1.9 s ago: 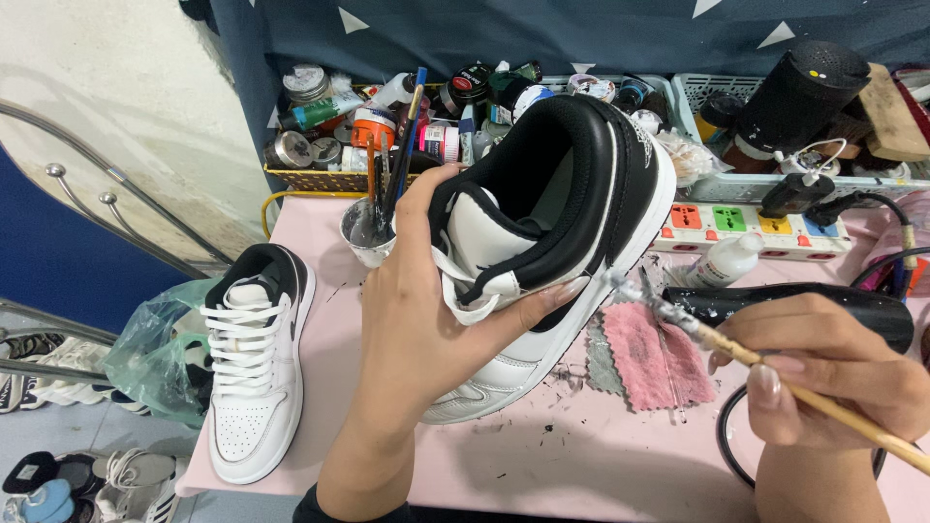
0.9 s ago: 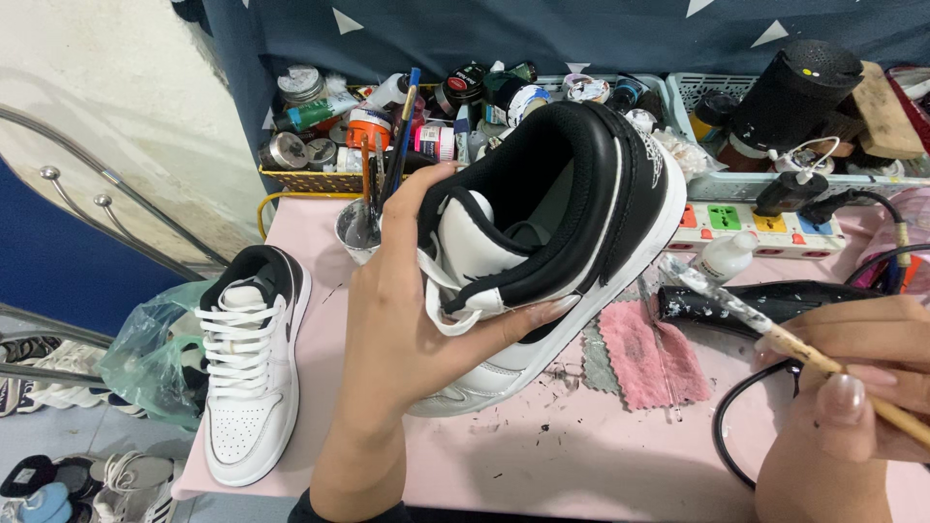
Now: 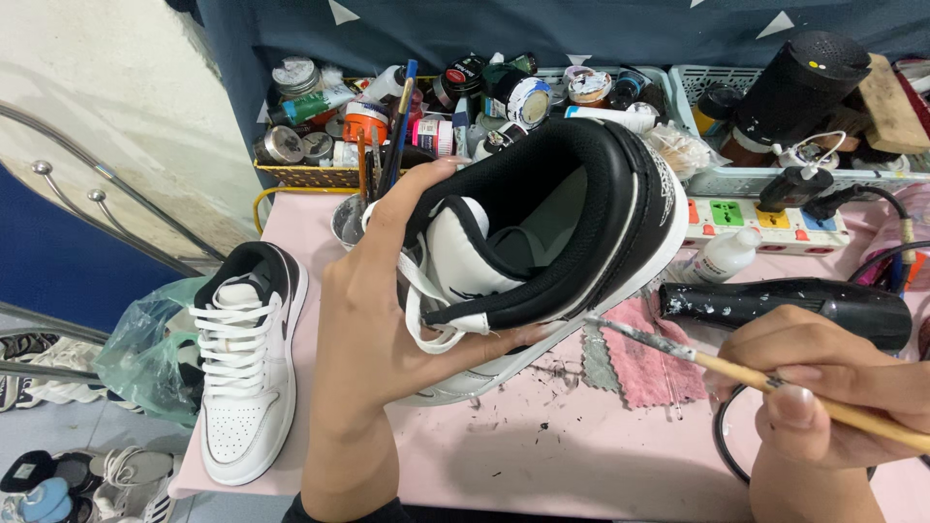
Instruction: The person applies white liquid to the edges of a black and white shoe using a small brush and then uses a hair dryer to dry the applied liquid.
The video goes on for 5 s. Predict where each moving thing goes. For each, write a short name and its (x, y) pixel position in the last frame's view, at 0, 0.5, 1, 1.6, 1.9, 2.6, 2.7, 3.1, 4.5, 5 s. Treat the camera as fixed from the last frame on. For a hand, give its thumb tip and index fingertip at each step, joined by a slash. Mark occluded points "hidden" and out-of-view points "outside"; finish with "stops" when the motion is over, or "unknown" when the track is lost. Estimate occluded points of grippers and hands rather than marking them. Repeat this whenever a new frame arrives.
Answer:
black and white sneaker: (535, 261) (534, 264) (537, 265) (542, 271) (542, 270) (542, 271) (543, 272) (545, 276) (552, 279) (545, 272)
wooden paintbrush with light blue end: (785, 389) (787, 395) (809, 385) (810, 387) (811, 395) (819, 389) (796, 405) (814, 397) (811, 399) (867, 389)
left hand: (541, 321)/(443, 172) (543, 326)/(446, 165) (547, 325)/(450, 179) (550, 332)/(457, 172) (550, 331)/(458, 179) (551, 331)/(461, 175) (552, 331)/(463, 176) (555, 340)/(469, 176) (561, 342)/(475, 185) (557, 328)/(459, 179)
right hand: (806, 375)/(802, 381) (800, 384)/(799, 393) (841, 376)/(828, 380) (842, 373)/(833, 380) (837, 386)/(816, 401) (841, 387)/(834, 392) (812, 391)/(816, 402) (836, 389)/(837, 397) (827, 397)/(824, 409) (898, 376)/(817, 368)

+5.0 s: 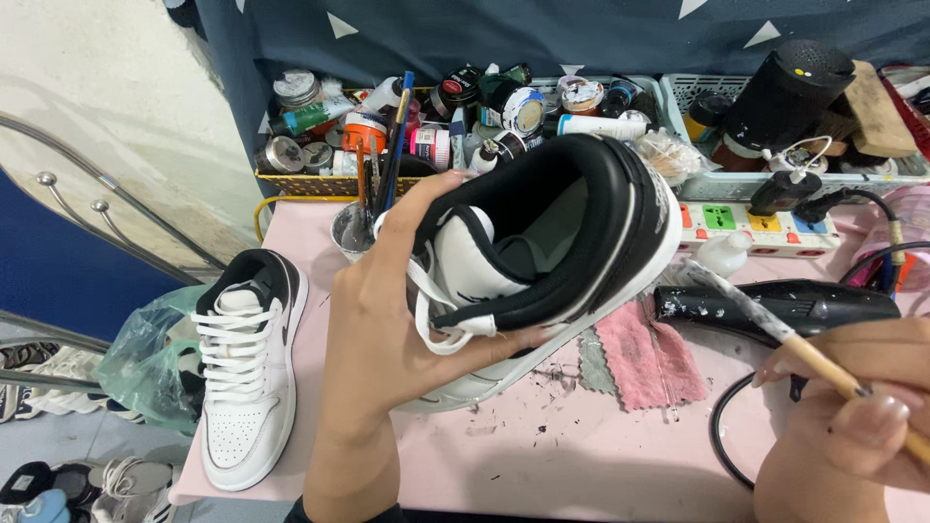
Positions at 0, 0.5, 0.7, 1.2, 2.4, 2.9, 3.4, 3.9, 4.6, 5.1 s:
black and white sneaker: (535, 272) (526, 258) (527, 253) (522, 254) (519, 243) (509, 235) (500, 228) (505, 234) (520, 312) (521, 349)
wooden paintbrush with light blue end: (850, 385) (781, 385) (756, 400) (811, 367) (718, 395) (698, 394) (669, 417) (865, 247) (661, 436) (644, 449)
black hair dryer: (814, 307) (814, 307) (814, 307) (814, 307) (814, 307) (814, 307) (814, 307) (814, 307) (814, 307) (813, 350)
left hand: (547, 326)/(451, 184) (547, 289)/(441, 168) (546, 282)/(442, 156) (541, 267)/(443, 162) (539, 245)/(447, 152) (532, 236)/(429, 144) (523, 223)/(419, 143) (497, 200)/(441, 152) (537, 286)/(464, 235) (552, 318)/(476, 268)
right hand: (877, 371)/(803, 366) (755, 355)/(807, 363) (729, 349)/(750, 358) (821, 348)/(835, 355) (716, 374)/(764, 376) (692, 366)/(733, 367) (676, 400)/(706, 408) outside/(843, 318) (661, 367)/(653, 337) (783, 386)/(813, 373)

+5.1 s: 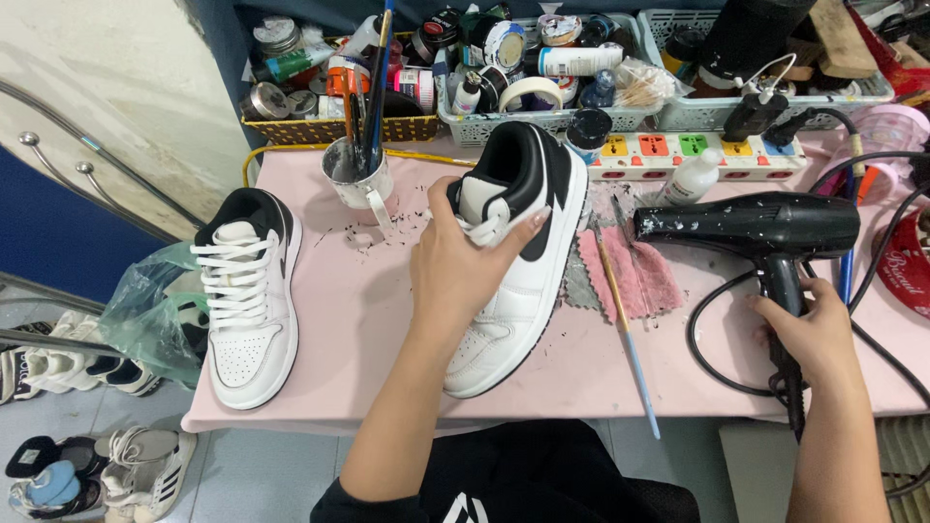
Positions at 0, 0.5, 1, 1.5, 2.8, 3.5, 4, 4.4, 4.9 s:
black and white sneaker: (511, 256) (501, 255) (491, 255) (489, 260) (491, 258) (491, 255) (487, 249) (487, 258) (488, 256)
black hair dryer: (773, 232) (793, 247) (780, 278) (787, 257) (803, 245) (806, 273) (803, 271) (816, 225) (813, 199)
left hand: (538, 222)/(466, 184) (529, 221)/(458, 186) (518, 225)/(447, 187) (518, 239)/(451, 185) (518, 251)/(455, 179) (513, 263)/(456, 174) (514, 238)/(448, 173) (516, 245)/(450, 179) (524, 246)/(444, 178)
right hand: (756, 302)/(784, 290) (776, 312)/(802, 299) (762, 302)/(794, 276) (779, 290)/(805, 268) (788, 281)/(816, 268) (792, 295)/(840, 268) (771, 318)/(830, 291) (803, 283)/(831, 278) (794, 262)/(805, 272)

